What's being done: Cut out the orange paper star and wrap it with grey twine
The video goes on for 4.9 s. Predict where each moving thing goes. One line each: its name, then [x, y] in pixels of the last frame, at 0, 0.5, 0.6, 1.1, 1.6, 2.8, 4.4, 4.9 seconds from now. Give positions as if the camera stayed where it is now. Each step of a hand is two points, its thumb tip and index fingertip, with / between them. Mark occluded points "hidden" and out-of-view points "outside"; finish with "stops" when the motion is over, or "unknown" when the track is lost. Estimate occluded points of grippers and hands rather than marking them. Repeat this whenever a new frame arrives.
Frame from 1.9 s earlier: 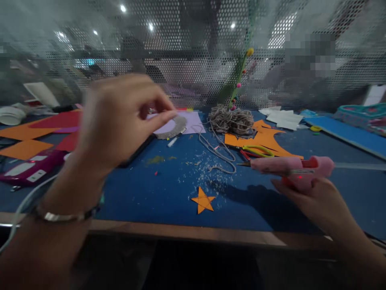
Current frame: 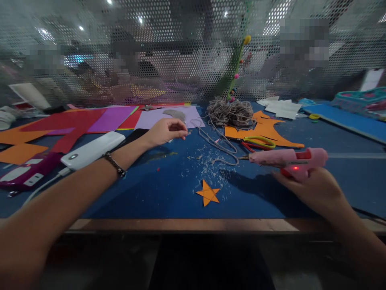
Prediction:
pink hot glue gun: [289, 160] [290, 160] [289, 159] [289, 160] [289, 161] [289, 163] [246, 165] [245, 164]
left hand: [187, 135]/[184, 134] [188, 135]/[187, 135] [188, 135]/[188, 135] [189, 134]/[189, 135] [191, 130]/[179, 140] [178, 145]/[182, 145] [198, 209]/[206, 202] [196, 212]/[205, 205]
right hand: [276, 173]/[293, 185] [274, 173]/[292, 186] [274, 174]/[293, 186] [275, 172]/[291, 185] [274, 174]/[290, 186] [275, 174]/[287, 184] [245, 171]/[244, 177] [244, 166]/[246, 178]

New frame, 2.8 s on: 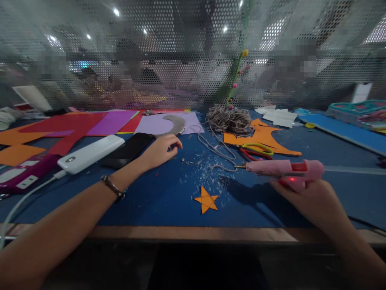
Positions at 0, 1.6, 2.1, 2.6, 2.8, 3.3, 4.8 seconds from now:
pink hot glue gun: [287, 170] [256, 179] [256, 178] [259, 178] [260, 179] [259, 178] [319, 140]
left hand: [178, 150]/[181, 150] [196, 217]/[204, 209] [193, 219]/[203, 212] unknown
right hand: [273, 181]/[286, 192] [244, 178]/[242, 184] [243, 172]/[245, 185] [244, 173]/[248, 187] [244, 177]/[248, 188] [244, 176]/[247, 187] [302, 151]/[310, 162]

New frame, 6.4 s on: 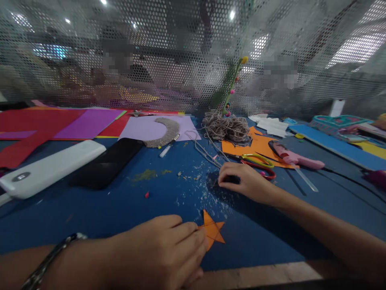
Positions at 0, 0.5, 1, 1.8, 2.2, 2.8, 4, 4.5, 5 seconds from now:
left hand: [204, 269]/[210, 248] [201, 258]/[208, 249] [195, 246]/[204, 240] unknown
right hand: [218, 184]/[220, 188] [216, 200]/[211, 196] [213, 205]/[212, 211] [206, 204]/[204, 212] [205, 204]/[203, 210] [206, 202]/[203, 208] [211, 203]/[204, 210] [212, 203]/[207, 216] [212, 203]/[204, 205]

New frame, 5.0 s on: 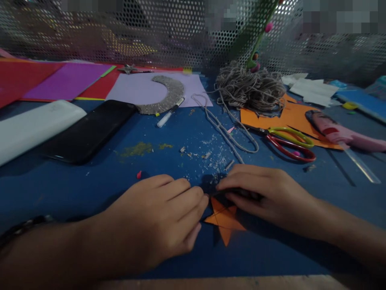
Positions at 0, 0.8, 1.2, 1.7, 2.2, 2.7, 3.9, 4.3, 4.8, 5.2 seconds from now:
orange paper star: [224, 219] [223, 213] [248, 184] [272, 172] [292, 172] [292, 206] [239, 252] stops
short piece of grey twine: [215, 194] hidden hidden hidden hidden [219, 165] [246, 191] [243, 194] [253, 189] [253, 187]
left hand: [199, 217]/[202, 211] [224, 135]/[203, 149] [224, 135]/[224, 138] [224, 179]/[225, 173] [237, 196]/[229, 198] [227, 152]/[224, 158] [245, 197]/[238, 198] [238, 194]/[242, 194] [239, 184]/[236, 211] [238, 182]/[228, 211]
right hand: [227, 193]/[215, 194] [235, 221]/[226, 215] [257, 190]/[257, 194] [286, 184]/[279, 179] [305, 188]/[302, 184] [297, 214]/[304, 226] [259, 206]/[256, 182] [252, 195]/[248, 196] [265, 195]/[260, 198] [271, 185]/[272, 190]

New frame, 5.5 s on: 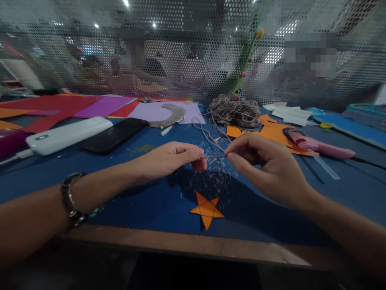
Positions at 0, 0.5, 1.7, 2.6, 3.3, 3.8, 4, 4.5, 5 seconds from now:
short piece of grey twine: [215, 156] [216, 152] [209, 157] [209, 161] [213, 162] [213, 167] [209, 170] stops
left hand: [205, 153]/[203, 174] [200, 147]/[205, 166] [196, 139]/[189, 155] [198, 143]/[198, 145] [207, 161]/[197, 172] [203, 177]/[197, 180] [203, 174]/[201, 177] [207, 178]/[200, 182] [203, 174]/[201, 180]
right hand: [229, 156]/[227, 159] [232, 152]/[232, 157] [223, 166]/[221, 163] [220, 163]/[217, 170] [222, 162]/[224, 172] [222, 162]/[227, 173] [217, 174]/[212, 156] [212, 173]/[208, 169] [213, 174]/[210, 176]

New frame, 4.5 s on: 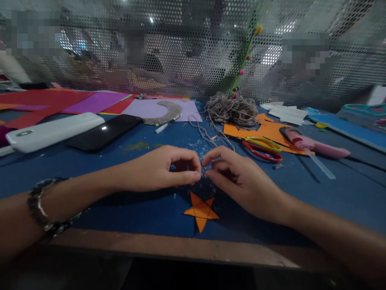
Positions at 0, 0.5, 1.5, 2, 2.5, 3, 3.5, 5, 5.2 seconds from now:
orange paper star: [201, 210] [201, 210] [201, 210] [201, 210] [201, 210] [201, 210] [199, 205] [206, 160] [203, 162]
short piece of grey twine: [203, 170] [203, 169] hidden hidden hidden [194, 187] hidden hidden hidden
left hand: [202, 178]/[195, 182] [197, 174]/[195, 181] [184, 178]/[185, 195] unknown
right hand: [207, 173]/[203, 169] [208, 174]/[205, 176] [200, 181]/[196, 192] [200, 184]/[200, 197] [203, 185]/[200, 198] [202, 189]/[196, 187] [204, 201]/[211, 206] [202, 169]/[209, 179] [201, 170]/[204, 177]

